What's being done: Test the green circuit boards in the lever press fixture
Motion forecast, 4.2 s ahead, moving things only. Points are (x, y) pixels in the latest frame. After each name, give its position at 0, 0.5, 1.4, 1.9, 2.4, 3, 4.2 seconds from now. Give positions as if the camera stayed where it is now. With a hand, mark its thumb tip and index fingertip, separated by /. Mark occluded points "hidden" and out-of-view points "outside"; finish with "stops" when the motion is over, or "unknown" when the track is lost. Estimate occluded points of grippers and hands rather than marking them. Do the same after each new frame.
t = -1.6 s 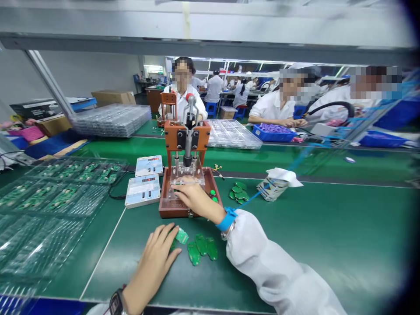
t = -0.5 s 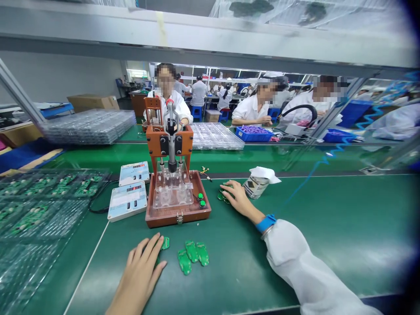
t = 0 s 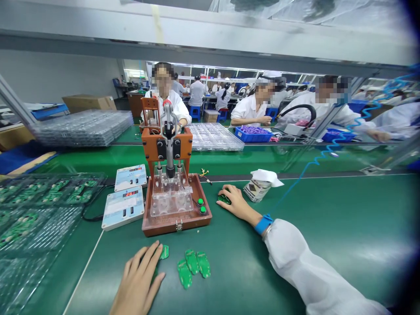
bunch of green circuit boards: (224, 198) (225, 196) (229, 161) (234, 165) (244, 174) stops
green oval circuit board: (164, 252) (164, 252) (164, 252) (164, 252) (160, 253) (153, 255) (181, 200)
green oval circuit board: hidden hidden hidden hidden (151, 273) (159, 279) (161, 201)
right hand: (218, 201)/(218, 195) (219, 198)/(222, 196) (224, 160)/(226, 163) (220, 159)/(226, 156) (224, 199)/(220, 193) (166, 260)/(157, 256) (179, 209)/(176, 194)

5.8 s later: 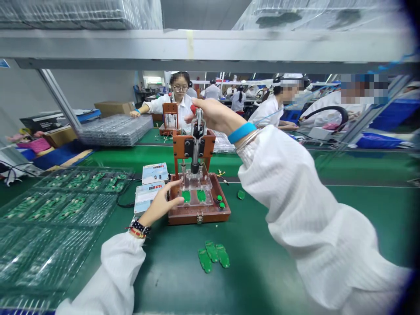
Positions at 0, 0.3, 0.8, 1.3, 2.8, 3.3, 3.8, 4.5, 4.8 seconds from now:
red-handled press lever: hidden (205, 129) (202, 161) stops
bunch of green circuit boards: hidden hidden hidden hidden (82, 198) (72, 208) hidden hidden hidden
left hand: (182, 197)/(180, 181) (164, 198)/(162, 175) (160, 202)/(162, 175) (155, 205)/(159, 179) (88, 199)/(86, 195) (78, 210)/(78, 201) unknown

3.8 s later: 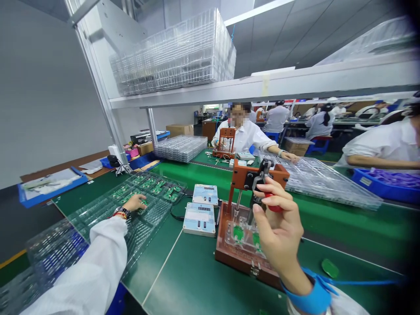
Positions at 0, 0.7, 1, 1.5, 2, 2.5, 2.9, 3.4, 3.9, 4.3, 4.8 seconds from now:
red-handled press lever: (274, 203) (272, 203) (273, 203) (272, 200) (272, 202) (269, 200) (268, 198) (269, 198) (286, 178) (264, 143) (264, 143)
bunch of green circuit boards: hidden hidden hidden outside (239, 314) (232, 306) (231, 314) outside stops
right hand: (255, 206)/(262, 206) (259, 207)/(260, 204) (261, 210)/(261, 205) (261, 209)/(260, 203) (259, 210)/(259, 204) (254, 207)/(257, 202) (255, 207)/(258, 201) (257, 209)/(258, 202) (273, 174)/(273, 168) (287, 165)/(287, 164) (257, 250)/(251, 236)

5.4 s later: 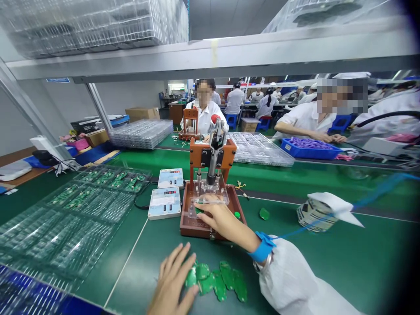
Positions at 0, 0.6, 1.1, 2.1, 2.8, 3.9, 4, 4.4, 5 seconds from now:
red-handled press lever: (215, 119) (215, 119) (215, 119) (223, 178) (224, 175) (215, 118) stops
green oval circuit board: hidden hidden (251, 143) (220, 174) (219, 169) hidden hidden (200, 212) (204, 213)
left hand: (190, 276)/(196, 253) (166, 227)/(171, 212) stops
right hand: (198, 214)/(192, 206) (203, 207)/(194, 204) (259, 142)/(249, 142) (240, 175)/(231, 178) (241, 175)/(228, 173) unknown

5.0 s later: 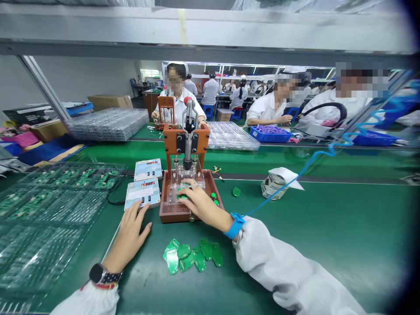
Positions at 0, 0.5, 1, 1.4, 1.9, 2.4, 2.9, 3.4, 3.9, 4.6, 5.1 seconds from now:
green oval circuit board: (182, 198) (177, 192) (177, 201) (242, 191) stops
green oval circuit board: (182, 192) (179, 182) (180, 195) (244, 188) (248, 196) stops
green oval circuit board: (171, 249) (171, 249) (171, 249) (171, 249) (171, 249) (157, 254) (179, 235) (194, 191) stops
green oval circuit board: (173, 262) (173, 262) (173, 262) (173, 262) (173, 262) (154, 268) (154, 257) (153, 260) (170, 206) (179, 192) (178, 193)
left hand: (148, 220)/(150, 205) (148, 220)/(149, 205) (148, 220)/(149, 205) (149, 220)/(149, 205) (172, 274)/(180, 239) (164, 282)/(172, 238) (158, 277)/(170, 242) (143, 273)/(163, 250) (172, 213)/(174, 201) (180, 196)/(183, 183) (178, 198)/(180, 181)
right hand: (181, 199)/(176, 196) (177, 195)/(168, 193) (179, 208)/(171, 203) (240, 188)/(239, 187) (221, 216)/(213, 210) (165, 284)/(159, 271) (186, 243)/(176, 235) (192, 198)/(191, 189) (193, 198)/(192, 193) (194, 197)/(191, 192) (211, 174)/(203, 175)

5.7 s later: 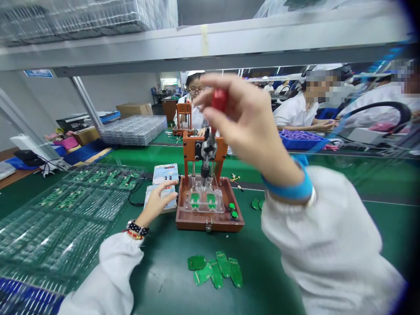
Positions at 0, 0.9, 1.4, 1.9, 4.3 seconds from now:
red-handled press lever: (220, 99) (215, 173) (214, 171) (212, 175) (214, 168)
left hand: (178, 194)/(178, 183) (174, 209)/(176, 175) (165, 206)/(169, 174) (164, 208)/(170, 174) unknown
right hand: (203, 118)/(195, 105) (209, 176)/(195, 178) (206, 176)/(195, 177) (205, 175)/(196, 176) (201, 174)/(197, 177)

